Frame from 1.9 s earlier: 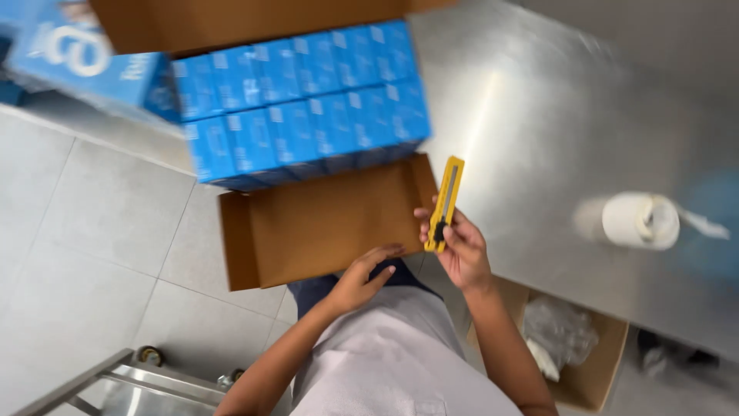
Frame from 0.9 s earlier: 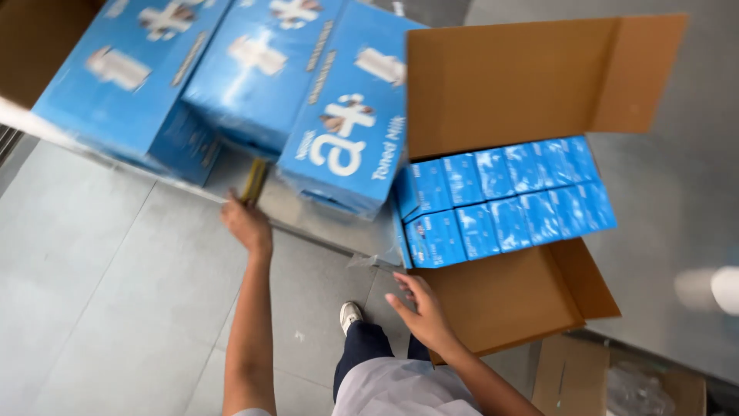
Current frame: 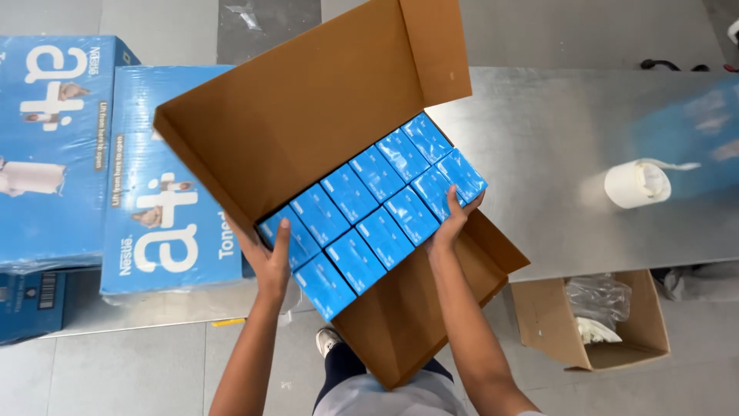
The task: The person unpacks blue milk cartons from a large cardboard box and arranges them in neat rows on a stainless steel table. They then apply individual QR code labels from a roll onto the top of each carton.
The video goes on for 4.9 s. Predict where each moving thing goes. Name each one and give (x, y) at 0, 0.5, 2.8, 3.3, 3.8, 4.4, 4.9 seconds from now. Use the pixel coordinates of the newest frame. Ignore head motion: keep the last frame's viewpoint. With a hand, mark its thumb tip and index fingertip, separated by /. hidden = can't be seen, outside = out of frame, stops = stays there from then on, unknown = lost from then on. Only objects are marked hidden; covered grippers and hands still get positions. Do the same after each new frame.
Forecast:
yellow utility knife: (227, 322) (227, 322) (175, 404) outside hidden hidden hidden
large open cardboard milk box: (369, 220) (362, 171) hidden hidden (357, 183) stops
blue milk carton: (324, 287) (371, 251) hidden hidden (382, 265) (399, 235) (457, 255)
blue milk carton: (356, 261) (381, 214) hidden hidden (403, 215) stops
blue milk carton: (385, 238) (391, 180) hidden hidden (410, 176) stops
blue milk carton: (412, 216) (397, 146) hidden hidden (413, 142) stops
blue milk carton: (438, 195) (405, 116) hidden hidden (414, 109) stops
blue milk carton: (463, 177) (414, 89) hidden hidden (415, 80) stops
left hand: (286, 221)/(229, 199) (309, 230)/(247, 230) unknown
right hand: (454, 184)/(479, 181) (412, 103)/(426, 86) (223, 390)/(214, 388) (98, 342)/(100, 347) (381, 398)/(379, 385) (412, 271)/(422, 224) (494, 269)/(503, 245)

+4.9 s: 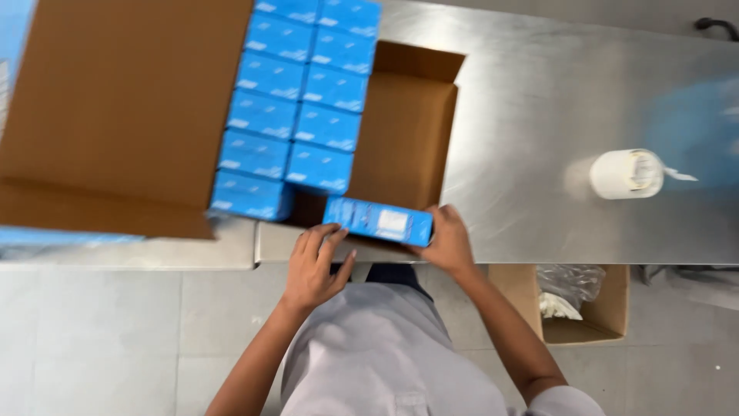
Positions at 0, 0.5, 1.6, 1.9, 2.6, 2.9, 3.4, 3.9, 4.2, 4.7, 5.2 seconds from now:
white label roll: (627, 173) (627, 173) (627, 173) (627, 173) (652, 211) (675, 231) (699, 236) stops
blue milk carton: (379, 221) (465, 182) (479, 76) (489, 84) stops
blue milk carton: (319, 168) (319, 168) (319, 168) (319, 168) (319, 168) (319, 168) (319, 168) (371, 181) (395, 198) (479, 203) (529, 190)
left hand: (345, 248)/(341, 229) (405, 250)/(396, 226) (400, 252)/(402, 247) (403, 246)/(416, 227) (392, 255)/(399, 240) (400, 262)/(406, 246) (402, 258)/(404, 247) (350, 275)/(353, 260) (367, 272)/(372, 257) (378, 261)/(385, 253) (379, 250)/(387, 243)
right hand: (409, 239)/(422, 216) (504, 150)/(495, 130) (462, 115)/(485, 83) (469, 120)/(512, 90) (617, 215)/(644, 223) (638, 220)/(689, 235) (347, 210)/(353, 163) (391, 198)/(420, 158) (418, 224)/(435, 195) (516, 206)/(521, 175) (506, 206)/(529, 206)

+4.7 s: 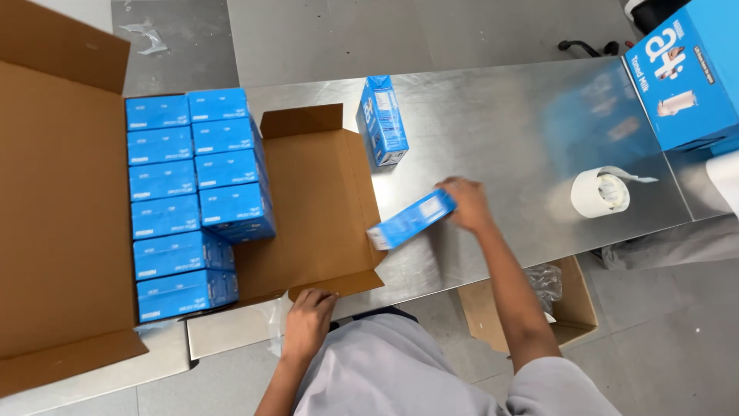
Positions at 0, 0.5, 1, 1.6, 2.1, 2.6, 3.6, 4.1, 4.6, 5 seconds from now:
blue milk carton: (412, 220) (447, 197) (431, 123) (412, 116) (414, 116) (407, 109) stops
blue milk carton: (234, 208) (234, 208) (234, 208) (234, 208) (234, 208) (234, 208) (208, 214) (301, 203) (304, 202) (331, 208)
left hand: (331, 305)/(335, 296) (327, 295)/(333, 286) (327, 292)/(334, 281) (328, 295)/(336, 283) (424, 324)/(432, 299) (436, 367)/(439, 358) (309, 326)/(280, 287) (316, 322)/(300, 281) (318, 320)/(305, 281) (321, 315)/(301, 283)
right hand: (445, 212)/(439, 184) (435, 215)/(456, 207) (438, 136)/(443, 125) (422, 127)/(422, 115) (423, 127)/(423, 115) (414, 119)/(420, 104) (229, 250)/(216, 206) (335, 211)/(354, 174) (301, 226)/(287, 180) (327, 229)/(301, 203)

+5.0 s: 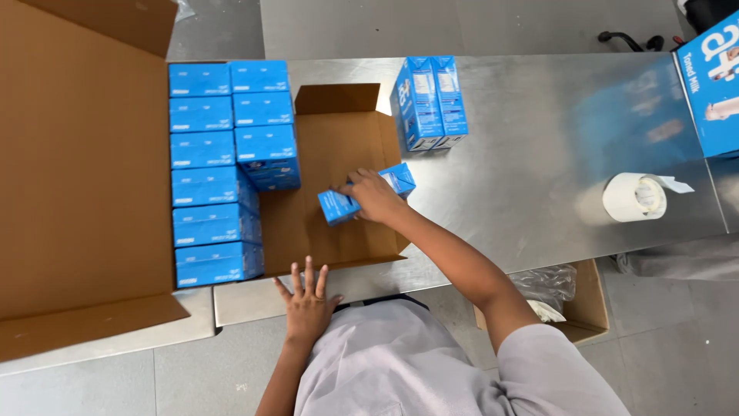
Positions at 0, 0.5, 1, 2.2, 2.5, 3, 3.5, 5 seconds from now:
blue milk carton: (366, 193) (469, 182) (478, 163) (469, 95) stops
blue milk carton: (267, 148) (267, 148) (267, 148) (267, 148) (267, 148) (267, 148) (303, 147) (397, 170)
left hand: (341, 298)/(324, 265) (345, 294)/(311, 266) (347, 296)/(312, 269) (346, 289)/(314, 270) (345, 284)/(312, 264) (346, 277)/(316, 257) (343, 278)/(314, 257) (340, 280)/(320, 259)
right hand: (356, 213)/(334, 185) (462, 208)/(451, 181) (444, 189)/(481, 183) (476, 116)/(475, 104) (476, 117)/(478, 105) (309, 166)/(302, 130) (329, 161)/(332, 139) (384, 198)/(425, 172)

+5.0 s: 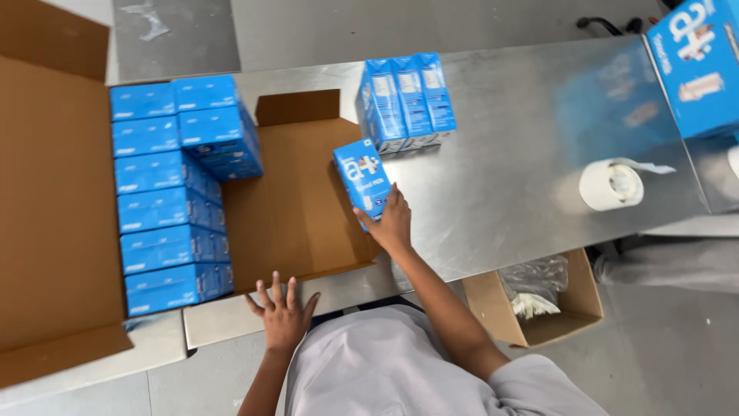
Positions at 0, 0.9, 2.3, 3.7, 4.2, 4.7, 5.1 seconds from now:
blue milk carton: (364, 183) (396, 206) (460, 97) stops
blue milk carton: (216, 132) (216, 132) (216, 132) (240, 144) (313, 184) (429, 209) (448, 203)
right hand: (354, 211)/(395, 181) (395, 233)/(423, 210) (471, 107)/(467, 109) (258, 156)/(261, 119) (333, 217)/(354, 199) (466, 210)/(483, 188) (403, 218)/(458, 211)

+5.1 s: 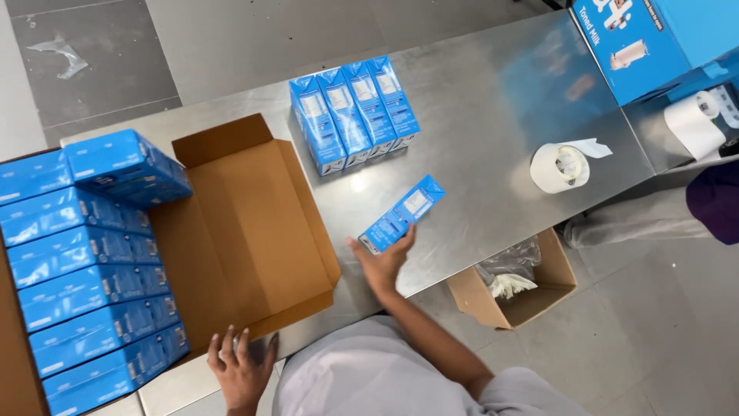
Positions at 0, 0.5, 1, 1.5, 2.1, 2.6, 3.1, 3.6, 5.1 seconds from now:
blue milk carton: (402, 215) (449, 151) (446, 116) (428, 95) (424, 96) stops
blue milk carton: (121, 165) (121, 165) (121, 165) (121, 165) (121, 165) (123, 155) (182, 216) (374, 225) (456, 149)
left hand: (270, 338)/(243, 330) (271, 335)/(239, 328) (270, 327)/(235, 327) (274, 327)/(236, 325) (274, 322)/(241, 318) (273, 325)/(246, 313) (263, 336)/(249, 318) (266, 340)/(267, 322) unknown
right hand: (359, 236)/(415, 220) (413, 176)/(462, 154) (451, 118)/(456, 109) (434, 101)/(432, 91) (427, 105)/(441, 81) (151, 189)/(118, 132) (228, 244)/(203, 211) (397, 233)/(414, 209) (433, 179)/(463, 150)

